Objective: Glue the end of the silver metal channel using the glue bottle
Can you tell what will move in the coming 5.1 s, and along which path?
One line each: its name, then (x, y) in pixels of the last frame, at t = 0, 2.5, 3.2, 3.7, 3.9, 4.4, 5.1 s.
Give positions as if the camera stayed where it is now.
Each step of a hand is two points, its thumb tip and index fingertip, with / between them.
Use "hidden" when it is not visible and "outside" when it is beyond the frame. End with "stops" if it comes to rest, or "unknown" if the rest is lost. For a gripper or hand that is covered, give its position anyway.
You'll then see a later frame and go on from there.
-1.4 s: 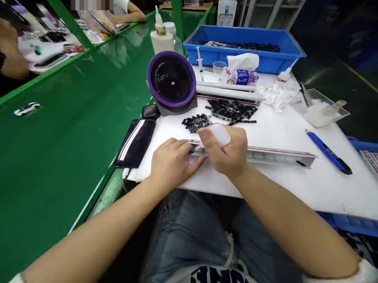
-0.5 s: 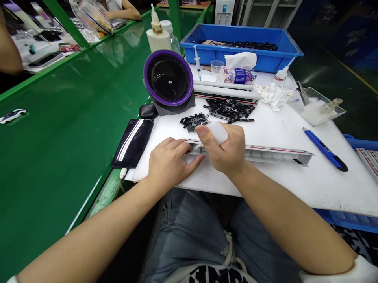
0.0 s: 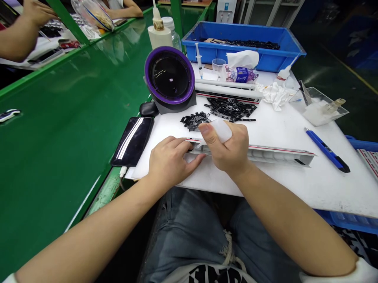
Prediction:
silver metal channel with red stripe: (252, 153) hidden (248, 152) (249, 152) (249, 152) (245, 152) (241, 148)
translucent white glue bottle: (220, 131) (279, 116) stops
thin metal applicator rod: hidden hidden (200, 147) (200, 150) (201, 150) (293, 195) (312, 209)
right hand: (200, 125)/(217, 146) outside (205, 148)/(201, 149) (204, 153)/(200, 156) (206, 154)/(201, 156) (322, 216)/(321, 206) (324, 217)/(313, 212)

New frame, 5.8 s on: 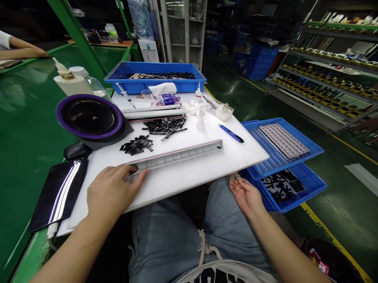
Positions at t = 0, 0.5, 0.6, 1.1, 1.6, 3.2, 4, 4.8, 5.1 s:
silver metal channel with red stripe: (181, 155) (180, 155) (180, 155) (180, 156) (182, 156) (178, 156) (169, 160) (169, 163) (169, 164)
thin metal applicator rod: (234, 178) (228, 182) (227, 181) (229, 187) (210, 209) hidden hidden hidden hidden
left hand: (145, 170)/(134, 172) (145, 170)/(134, 172) (144, 170)/(134, 172) (145, 171)/(134, 172) (143, 172)/(134, 173) (142, 172)/(134, 170) (140, 174)/(134, 166) (127, 179)/(106, 161) (125, 179)/(117, 163)
right hand: (236, 180)/(238, 181) (233, 181)/(233, 182) (232, 180)/(232, 181) (233, 184)/(233, 185) (215, 197)/(216, 200) unknown

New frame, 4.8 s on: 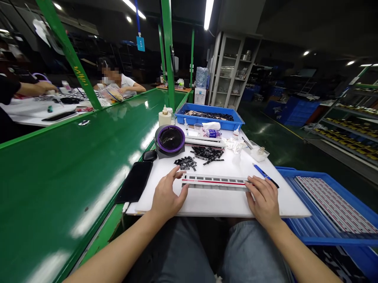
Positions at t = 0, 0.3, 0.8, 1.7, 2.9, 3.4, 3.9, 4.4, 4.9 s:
left hand: (185, 184)/(180, 167) (183, 184)/(182, 171) (181, 181)/(183, 175) (181, 184)/(183, 178) (185, 180)/(187, 175) (178, 179)/(178, 177) (180, 181)/(184, 168) (242, 187)/(250, 185) (242, 184)/(249, 186)
right hand: (250, 192)/(245, 184) (247, 191)/(242, 183) (243, 194)/(238, 184) (242, 193)/(235, 183) (241, 190)/(236, 176) (247, 190)/(247, 171) (247, 194)/(243, 178) (252, 192)/(246, 172) (251, 188)/(246, 171)

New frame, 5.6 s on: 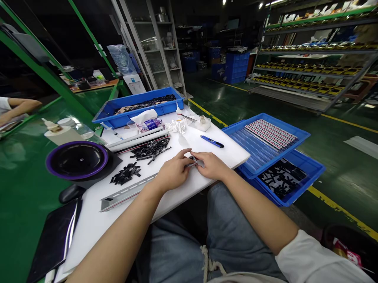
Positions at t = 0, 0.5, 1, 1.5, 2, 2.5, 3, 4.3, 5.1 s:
silver metal channel with red stripe: (150, 182) (149, 184) (146, 188) (144, 187) (131, 195) (134, 188) (127, 196) stops
translucent white glue bottle: (182, 139) (182, 139) (182, 139) (182, 139) (181, 137) (189, 127) (201, 163) (180, 169) (180, 168)
left hand: (187, 168)/(196, 165) (189, 170)/(196, 167) (186, 170)/(193, 167) (180, 172)/(189, 168) (177, 179)/(177, 176) (175, 175)/(177, 176) (175, 178)/(176, 179) (175, 179)/(170, 174) (175, 178)/(170, 174)
right hand: (198, 165)/(188, 153) (202, 168)/(188, 156) (204, 159)/(195, 149) (204, 159)/(196, 149) (178, 142)/(178, 132) (187, 126)/(191, 123) (195, 162)/(194, 161) (172, 167)/(177, 170) (173, 166)/(177, 169)

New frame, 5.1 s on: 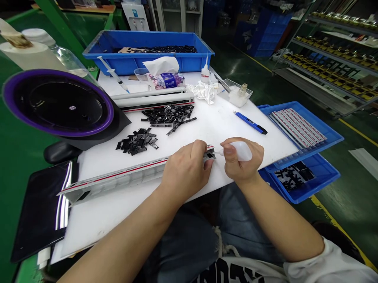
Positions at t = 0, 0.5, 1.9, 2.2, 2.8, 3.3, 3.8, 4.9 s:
translucent white glue bottle: (239, 152) (239, 150) (210, 112) (210, 114) stops
thin metal applicator rod: hidden hidden hidden hidden (235, 85) (236, 106) (237, 153) (263, 70)
right hand: (223, 146)/(221, 150) (225, 146)/(222, 150) (208, 117)/(207, 109) (209, 123)/(207, 110) (241, 78)/(244, 80) (288, 59)/(271, 74) (241, 153)/(240, 148) (281, 54)/(268, 65)

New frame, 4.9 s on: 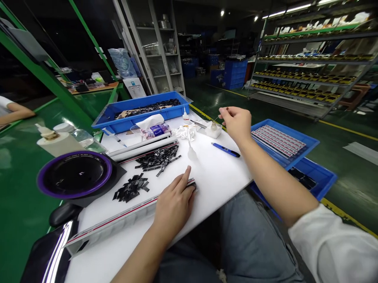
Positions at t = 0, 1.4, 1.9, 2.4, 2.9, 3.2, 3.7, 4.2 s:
silver metal channel with red stripe: (137, 215) (139, 213) (138, 215) (137, 214) (140, 211) (143, 207) (147, 204) (146, 202)
thin metal applicator rod: (217, 119) (201, 182) (196, 181) (221, 116) (215, 122) hidden hidden hidden
left hand: (193, 190)/(193, 192) (194, 190)/(194, 191) (193, 191)/(195, 190) (195, 190)/(194, 191) (194, 189)/(195, 189) (195, 184)/(195, 185) stops
right hand: (223, 110)/(220, 115) (203, 181)/(199, 182) (198, 180)/(194, 182) (223, 108)/(226, 120) (210, 128)/(214, 123) (205, 165)/(203, 164) (208, 161)/(205, 163) (209, 161)/(206, 163)

